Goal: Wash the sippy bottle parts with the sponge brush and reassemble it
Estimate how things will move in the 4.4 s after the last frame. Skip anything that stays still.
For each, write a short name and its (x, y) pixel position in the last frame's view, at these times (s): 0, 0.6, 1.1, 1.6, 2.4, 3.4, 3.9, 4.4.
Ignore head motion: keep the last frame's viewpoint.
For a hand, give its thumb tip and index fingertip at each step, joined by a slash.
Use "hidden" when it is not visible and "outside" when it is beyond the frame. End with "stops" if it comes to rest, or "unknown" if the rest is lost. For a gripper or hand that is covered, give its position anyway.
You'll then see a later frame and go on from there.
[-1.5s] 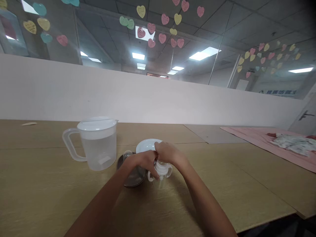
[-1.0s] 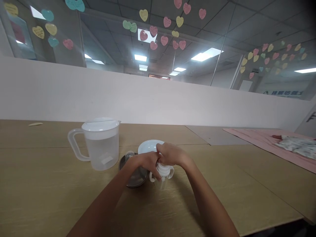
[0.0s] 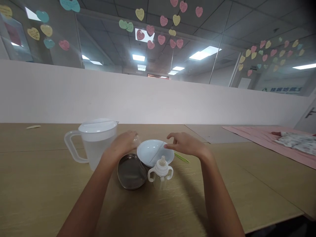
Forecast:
clear dome bottle cap: (135, 140) (163, 156) (163, 158) (163, 159) (170, 143) hidden hidden hidden
left hand: (137, 146)/(139, 138) (164, 172)/(167, 154) (163, 176)/(168, 154) (161, 180)/(162, 169) (160, 180)/(161, 167) (159, 181)/(161, 168) (158, 179)/(166, 168) unknown
right hand: (165, 147)/(167, 140) (165, 164)/(167, 157) (166, 162)/(166, 156) (163, 166)/(167, 159) (173, 145)/(173, 141) (161, 165)/(164, 165) (163, 164)/(163, 164) (166, 163)/(162, 158)

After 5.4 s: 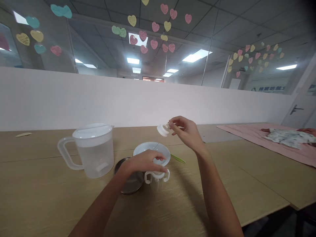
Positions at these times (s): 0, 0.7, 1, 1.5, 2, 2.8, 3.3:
white screw collar ring: (163, 130) (169, 128) (169, 129) (164, 133) (155, 139) (159, 145) hidden
silicone bottle nipple: (167, 126) (173, 124) (173, 125) (167, 129) (157, 135) (161, 143) hidden
thin straw with white weighted ball: (157, 170) (156, 154) (159, 148) (156, 156) hidden hidden hidden
left hand: (167, 169)/(167, 159) (162, 148)/(163, 140) (157, 147)/(155, 140) (151, 163)/(150, 160) (159, 147)/(158, 136) (160, 152)/(163, 143) (146, 162)/(146, 158)
right hand: (171, 125)/(169, 124) (177, 122)/(175, 121) (177, 122)/(174, 122) (170, 126)/(169, 126) (158, 132)/(159, 133) (161, 143)/(153, 140) (161, 153)/(161, 148)

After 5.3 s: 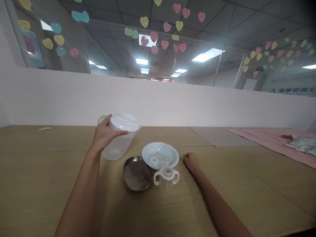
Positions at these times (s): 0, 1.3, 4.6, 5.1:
translucent plastic pitcher with lid: (120, 138) (129, 135) (103, 152) (103, 152)
left hand: (126, 131)/(111, 115) (142, 144)/(143, 122) unknown

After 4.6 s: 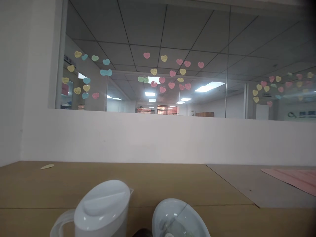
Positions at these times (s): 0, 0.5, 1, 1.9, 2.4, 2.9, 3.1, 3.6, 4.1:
thin straw with white weighted ball: outside outside (190, 236) (186, 225) (192, 209) (196, 215) (191, 211) (197, 221) (196, 229)
yellow sponge brush with green handle: (216, 233) (216, 233) (216, 233) (203, 210) (209, 190) (200, 193) (190, 204) (192, 207) (196, 207)

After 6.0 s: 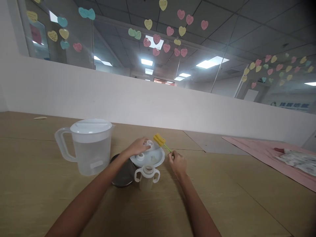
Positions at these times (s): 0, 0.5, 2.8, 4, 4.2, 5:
clear dome bottle cap: (149, 145) (152, 142) (123, 163) stops
silicone bottle nipple: (154, 159) (154, 159) hidden (122, 162) (123, 161) (127, 176)
yellow sponge brush with green handle: (164, 144) (158, 147) (163, 145) (159, 148) stops
left hand: (151, 148)/(150, 142) (149, 138)/(149, 144) unknown

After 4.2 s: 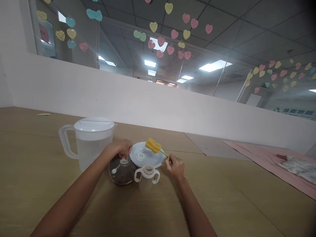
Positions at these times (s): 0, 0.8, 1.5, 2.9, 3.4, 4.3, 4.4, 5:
clear sippy bottle with white handles: (147, 178) (147, 178) (147, 178) (147, 178) (147, 178) (146, 178) (146, 178) (151, 153)
white screw collar ring: (141, 157) (141, 157) (149, 150) (139, 152) (127, 177) hidden hidden (125, 174)
silicone bottle nipple: (124, 160) (128, 175) (128, 175) (128, 175) hidden hidden hidden hidden
yellow sponge brush with green handle: (159, 149) (160, 148) (160, 148) (162, 146) (163, 146) (165, 143) (166, 143) (169, 137)
left hand: (125, 160)/(128, 154) (130, 164)/(134, 160) (147, 154)/(147, 152) (138, 156)/(137, 155) (132, 182)/(129, 170) (151, 185)/(155, 172) (148, 186)/(154, 172) (154, 159)/(158, 142)
right hand: (169, 158)/(169, 162) (170, 157)/(170, 162) (169, 157)/(170, 162) (171, 156)/(171, 162) (171, 156)/(171, 161) (173, 156)/(172, 155) (173, 156)/(173, 156) (176, 152)/(175, 150)

